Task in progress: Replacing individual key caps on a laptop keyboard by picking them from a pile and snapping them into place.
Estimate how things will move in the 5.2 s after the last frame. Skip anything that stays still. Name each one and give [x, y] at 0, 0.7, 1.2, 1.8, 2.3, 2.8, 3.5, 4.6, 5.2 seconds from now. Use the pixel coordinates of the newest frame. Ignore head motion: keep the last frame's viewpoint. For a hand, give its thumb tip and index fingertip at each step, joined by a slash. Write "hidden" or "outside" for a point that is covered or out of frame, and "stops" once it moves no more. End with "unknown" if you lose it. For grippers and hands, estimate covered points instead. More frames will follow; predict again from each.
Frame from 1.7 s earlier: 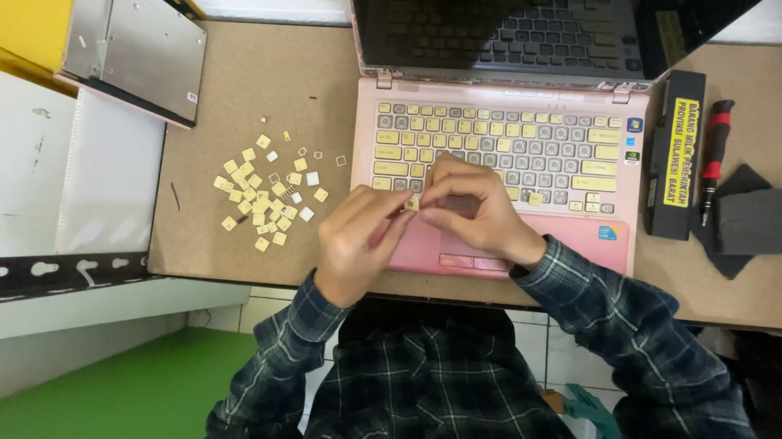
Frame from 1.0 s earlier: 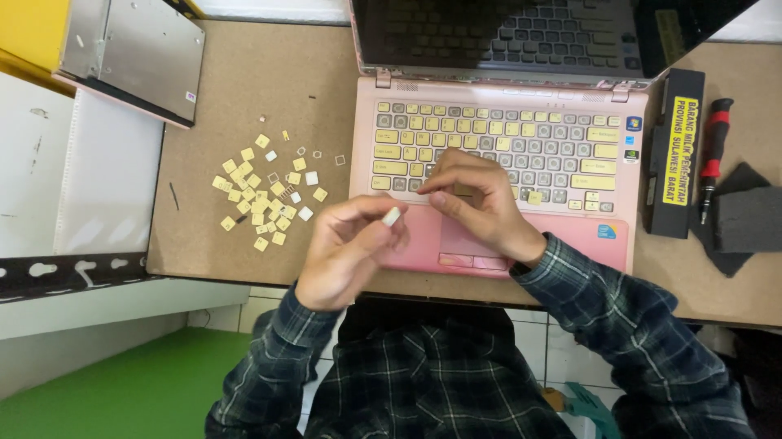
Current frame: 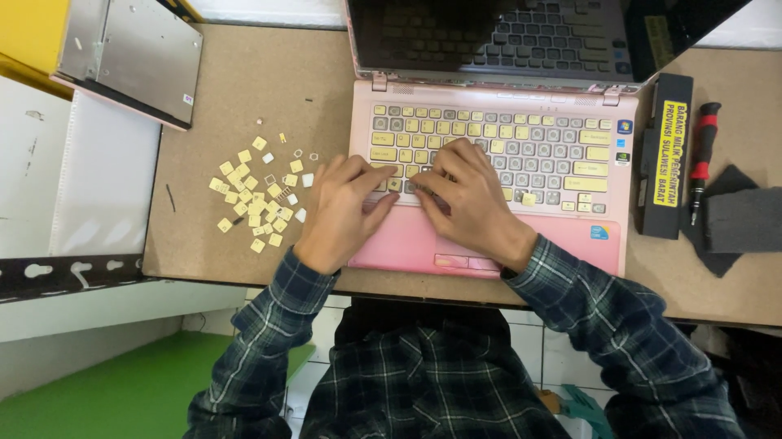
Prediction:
left hand: [393, 195]/[396, 172] [385, 198]/[393, 189] [398, 210]/[397, 193] [395, 215]/[394, 195] [386, 211]/[393, 191] stops
right hand: [418, 187]/[418, 184] [419, 191]/[406, 190] [421, 185]/[403, 186] [410, 195]/[401, 192] [423, 189]/[402, 189] [406, 190]/[404, 191] [412, 196]/[406, 193] [415, 192]/[403, 188] [417, 200]/[403, 194]

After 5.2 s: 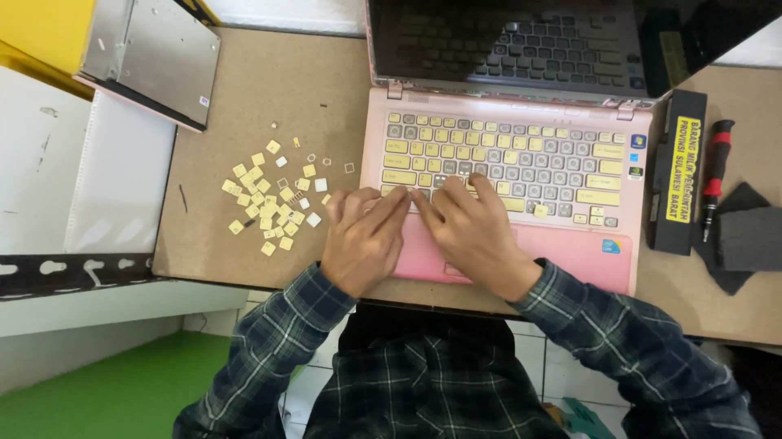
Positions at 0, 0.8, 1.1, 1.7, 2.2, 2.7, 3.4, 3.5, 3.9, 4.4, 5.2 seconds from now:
left hand: [398, 221]/[408, 200] [402, 221]/[399, 188] [402, 224]/[402, 197] [408, 226]/[407, 198] [400, 202]/[406, 189] [401, 190]/[403, 187] [406, 194]/[406, 195] [407, 198]/[407, 197] [420, 222]/[407, 201] [407, 217]/[406, 194] [412, 222]/[407, 201]

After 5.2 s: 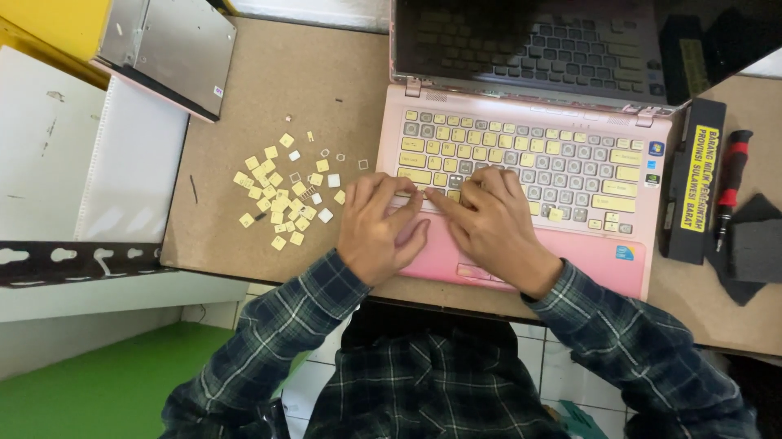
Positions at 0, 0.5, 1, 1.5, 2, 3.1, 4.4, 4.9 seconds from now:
left hand: [426, 221]/[421, 200] [426, 222]/[421, 199] [423, 220]/[425, 199] [416, 223]/[423, 198] [417, 220]/[426, 196] [412, 219]/[421, 195] [403, 215]/[420, 199] [406, 214]/[423, 198]

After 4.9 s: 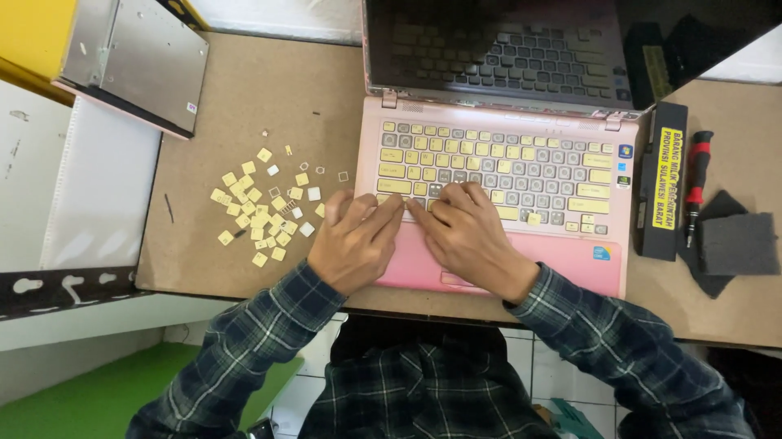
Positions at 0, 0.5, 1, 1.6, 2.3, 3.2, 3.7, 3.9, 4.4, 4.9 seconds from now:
right hand: [428, 221]/[410, 208] [420, 220]/[411, 209] [422, 220]/[410, 206] [428, 216]/[403, 182] [431, 217]/[396, 185] [435, 223]/[413, 183] [437, 216]/[414, 175] [442, 215]/[415, 176] stops

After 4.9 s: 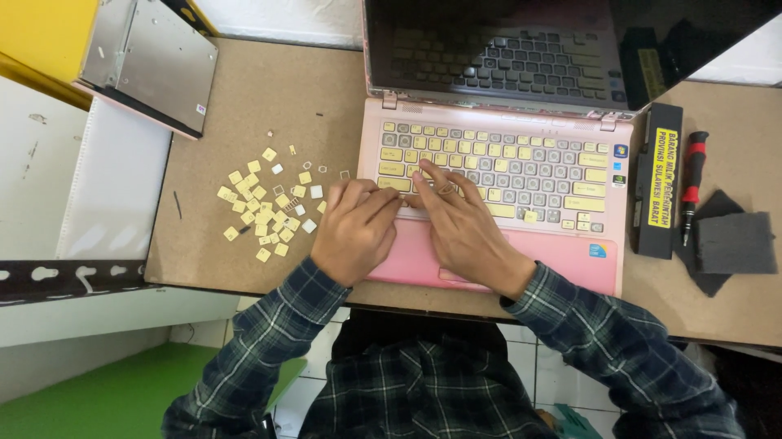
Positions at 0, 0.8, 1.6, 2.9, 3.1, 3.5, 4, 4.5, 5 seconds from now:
left hand: [392, 212]/[400, 202] [381, 187]/[387, 174] [405, 199]/[403, 199] [404, 208]/[404, 198] [405, 208]/[405, 198] [405, 208]/[405, 198] [407, 207]/[405, 199] [406, 206]/[405, 198] [270, 185]/[257, 152]
right hand: [443, 211]/[413, 172] [449, 205]/[440, 177] [445, 199]/[430, 184] [442, 202]/[429, 193] [442, 202]/[429, 193] [441, 203]/[430, 194] [441, 203]/[428, 194] [441, 203]/[428, 193] [448, 199]/[435, 186]

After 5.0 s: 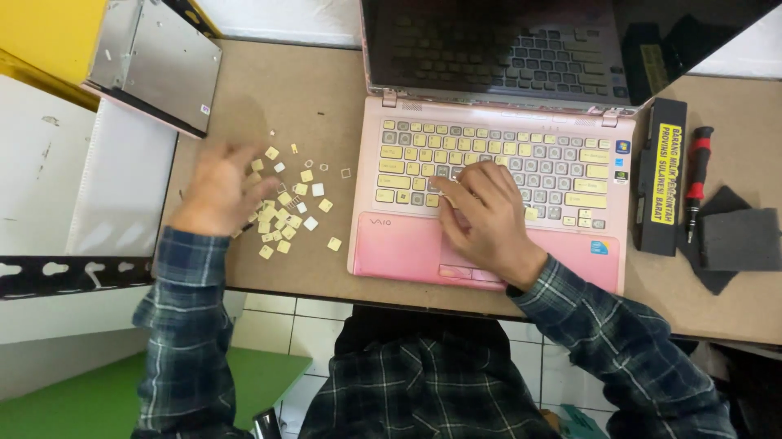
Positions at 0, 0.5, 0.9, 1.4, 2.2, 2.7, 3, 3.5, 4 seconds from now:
left hand: [274, 183]/[262, 150] [278, 175]/[275, 164] [392, 222]/[400, 208] [390, 220]/[401, 203] [383, 218]/[400, 199] [383, 219]/[396, 201] [383, 219]/[396, 201] [308, 188]/[314, 173] [287, 172]/[290, 159]
right hand: [448, 195]/[435, 183] [415, 222]/[404, 204] [397, 237]/[403, 205] [407, 223]/[406, 197] [409, 225]/[404, 199] [410, 222]/[407, 198] [409, 222]/[408, 198] [457, 204]/[447, 185] [513, 175]/[509, 146]

